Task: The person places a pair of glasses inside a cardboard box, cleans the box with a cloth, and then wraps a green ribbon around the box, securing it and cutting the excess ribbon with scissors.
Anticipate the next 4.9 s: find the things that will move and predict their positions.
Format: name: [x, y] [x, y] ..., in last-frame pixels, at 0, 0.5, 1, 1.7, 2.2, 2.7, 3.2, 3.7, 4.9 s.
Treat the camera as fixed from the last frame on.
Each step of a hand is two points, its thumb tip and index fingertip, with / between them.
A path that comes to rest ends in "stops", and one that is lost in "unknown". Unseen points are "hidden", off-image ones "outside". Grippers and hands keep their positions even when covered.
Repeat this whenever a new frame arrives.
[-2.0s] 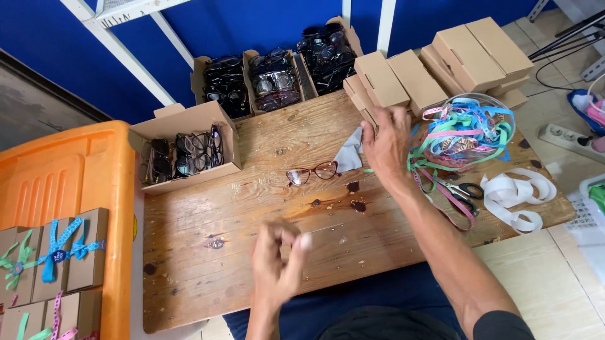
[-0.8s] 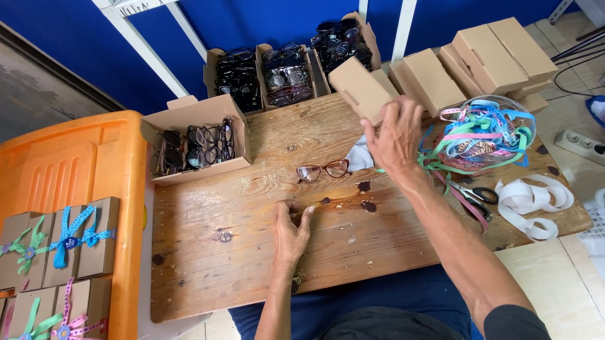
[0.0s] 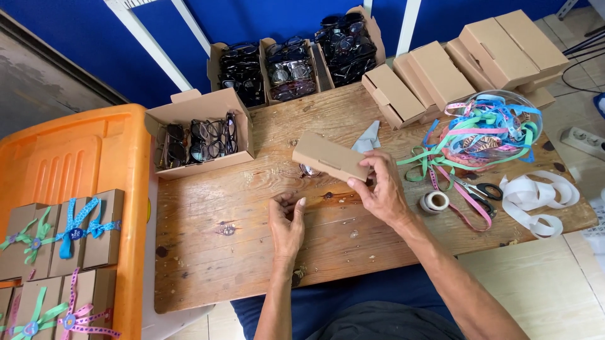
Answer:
small brown cardboard box: [331, 158] [332, 203] [333, 211] [333, 211] [338, 209] [335, 211] [335, 212] [334, 211] [331, 220]
light blue-grey cleaning cloth: [367, 140] [367, 140] [364, 144] [356, 195] [316, 206] [354, 206] [354, 209] [358, 196] [350, 202]
left hand: [303, 199]/[291, 196] [296, 227]/[292, 188] [308, 238]/[298, 199] [311, 238]/[289, 190] [311, 237]/[286, 187] [313, 239]/[293, 193] [312, 239]/[295, 195] [311, 237]/[293, 194] [304, 230]/[299, 203]
right hand: [351, 176]/[365, 165] [355, 216]/[353, 196] [360, 169]/[359, 164] [347, 229]/[351, 203] [306, 262]/[309, 216] [340, 242]/[350, 208] [424, 206]/[435, 194] [326, 239]/[334, 206] [330, 211]/[318, 194]

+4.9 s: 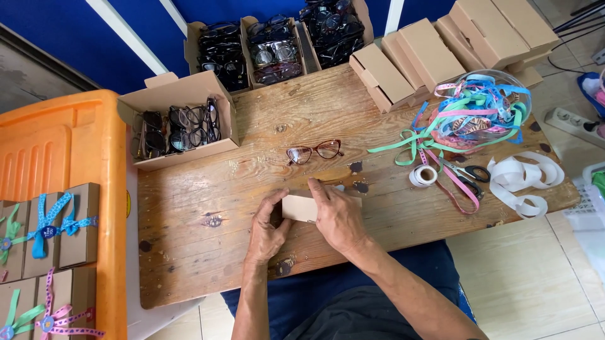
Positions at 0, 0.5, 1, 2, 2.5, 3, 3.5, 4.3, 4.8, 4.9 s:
small brown cardboard box: [320, 208] [317, 209] [328, 199] [327, 196] [322, 195] [321, 197] [322, 198] [324, 201] [323, 207] [323, 207]
light blue-grey cleaning cloth: [339, 189] [329, 203] [332, 201] [362, 176] [367, 127] [371, 140] stops
left hand: [293, 218]/[287, 191] [289, 219]/[285, 189] [307, 227]/[295, 191] [306, 224]/[295, 194] [301, 223]/[283, 187] [302, 223]/[279, 183] [300, 222]/[283, 186] [294, 209]/[286, 186] [286, 206]/[293, 211] [287, 209]/[295, 219]
right hand: [318, 198]/[306, 181] [343, 209]/[325, 188] [337, 215]/[327, 201] [368, 186]/[361, 183] [357, 145]/[358, 134] [336, 209]/[332, 193] [338, 210]/[330, 191] [349, 173]/[354, 177] [353, 191]/[368, 186] [354, 190]/[366, 183]

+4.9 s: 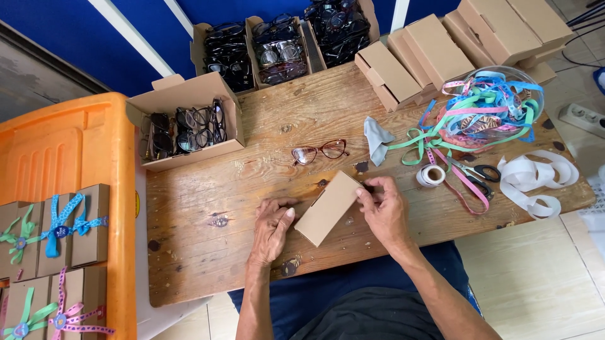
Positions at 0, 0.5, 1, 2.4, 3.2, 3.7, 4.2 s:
left hand: [292, 210]/[300, 220] [306, 219]/[312, 215] [312, 227]/[285, 186] [310, 230]/[291, 185] [311, 230]/[292, 185] [312, 231]/[284, 181] [312, 232]/[281, 181]
right hand: [360, 191]/[371, 184] [309, 230]/[338, 191] [351, 229]/[333, 195] [328, 219]/[324, 198] [325, 209]/[321, 197] [332, 183]/[337, 174] [336, 159]/[340, 162]

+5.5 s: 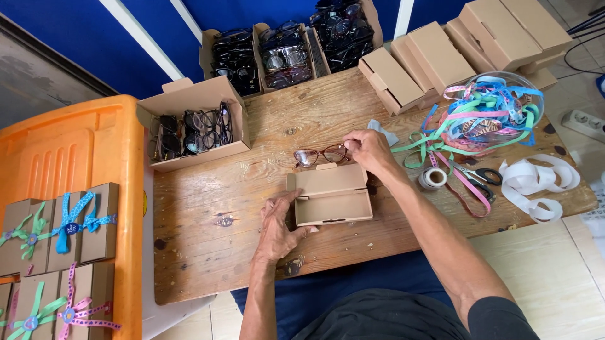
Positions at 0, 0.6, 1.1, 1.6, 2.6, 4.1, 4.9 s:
small brown cardboard box: [331, 198] [331, 198] [331, 201] [329, 195] [325, 186] [325, 194] [327, 196]
red-brown framed glasses: [320, 155] [321, 157] [330, 175] [332, 203] [329, 198] stops
left hand: [315, 232]/[301, 189] [314, 232]/[301, 189] [315, 231]/[300, 187] [315, 230]/[299, 186] [315, 220]/[293, 192] [312, 219]/[289, 192] [307, 216]/[292, 201]
right hand: [349, 144]/[343, 141] [345, 150]/[340, 149] [360, 169]/[354, 168] [359, 195]/[355, 194] [362, 182]/[364, 176] [363, 171]/[362, 184] [359, 187]/[356, 177]

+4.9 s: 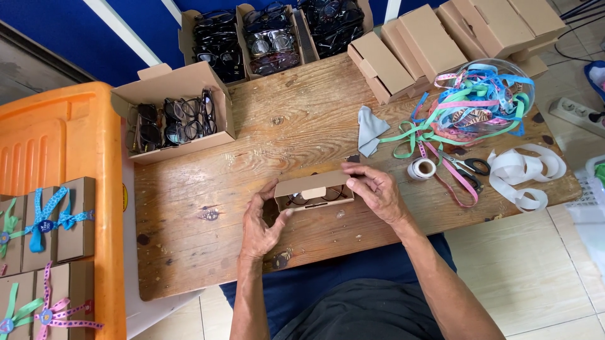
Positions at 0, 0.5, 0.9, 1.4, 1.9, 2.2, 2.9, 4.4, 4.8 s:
light blue-grey cleaning cloth: [370, 130] [370, 130] [370, 130] [370, 130] [370, 130] [370, 130] [369, 127] hidden [282, 184]
left hand: [294, 211]/[278, 195] [274, 200]/[279, 190] [282, 203]/[278, 189] [282, 202]/[278, 189] [286, 203]/[278, 187] [286, 204]/[286, 192] [297, 214]/[284, 193] [297, 211]/[274, 181] [290, 210]/[269, 183]
right hand: [347, 180]/[343, 170] [347, 189]/[342, 171] [340, 195]/[337, 177] [321, 196]/[320, 192] [323, 200]/[320, 198] [327, 205]/[320, 198] [354, 150]/[355, 139] [303, 186]/[314, 172] [279, 208]/[272, 193]

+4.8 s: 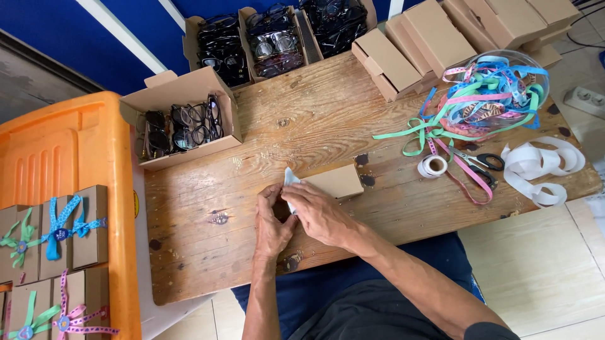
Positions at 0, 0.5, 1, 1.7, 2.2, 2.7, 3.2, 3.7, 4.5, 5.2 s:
light blue-grey cleaning cloth: [291, 185] [298, 210] [320, 201] [341, 196] [338, 194] [367, 147] [361, 133] stops
green ribbon: [420, 131] [420, 131] [420, 131] [420, 131] [420, 131] [420, 131] [420, 131] [420, 131] [417, 135] [415, 148]
left hand: [299, 211]/[278, 184] [296, 218]/[289, 186] [301, 216]/[295, 191] [307, 215]/[296, 195] [307, 214]/[296, 193] [305, 212]/[295, 192] stops
right hand: [289, 209]/[281, 194] [299, 213]/[295, 206] [327, 200]/[326, 197] [351, 191]/[348, 190] [341, 196]/[343, 184] [379, 137]/[371, 130] [328, 188]/[348, 157] [391, 149]/[408, 133] [390, 143]/[388, 128] [369, 212]/[361, 210]

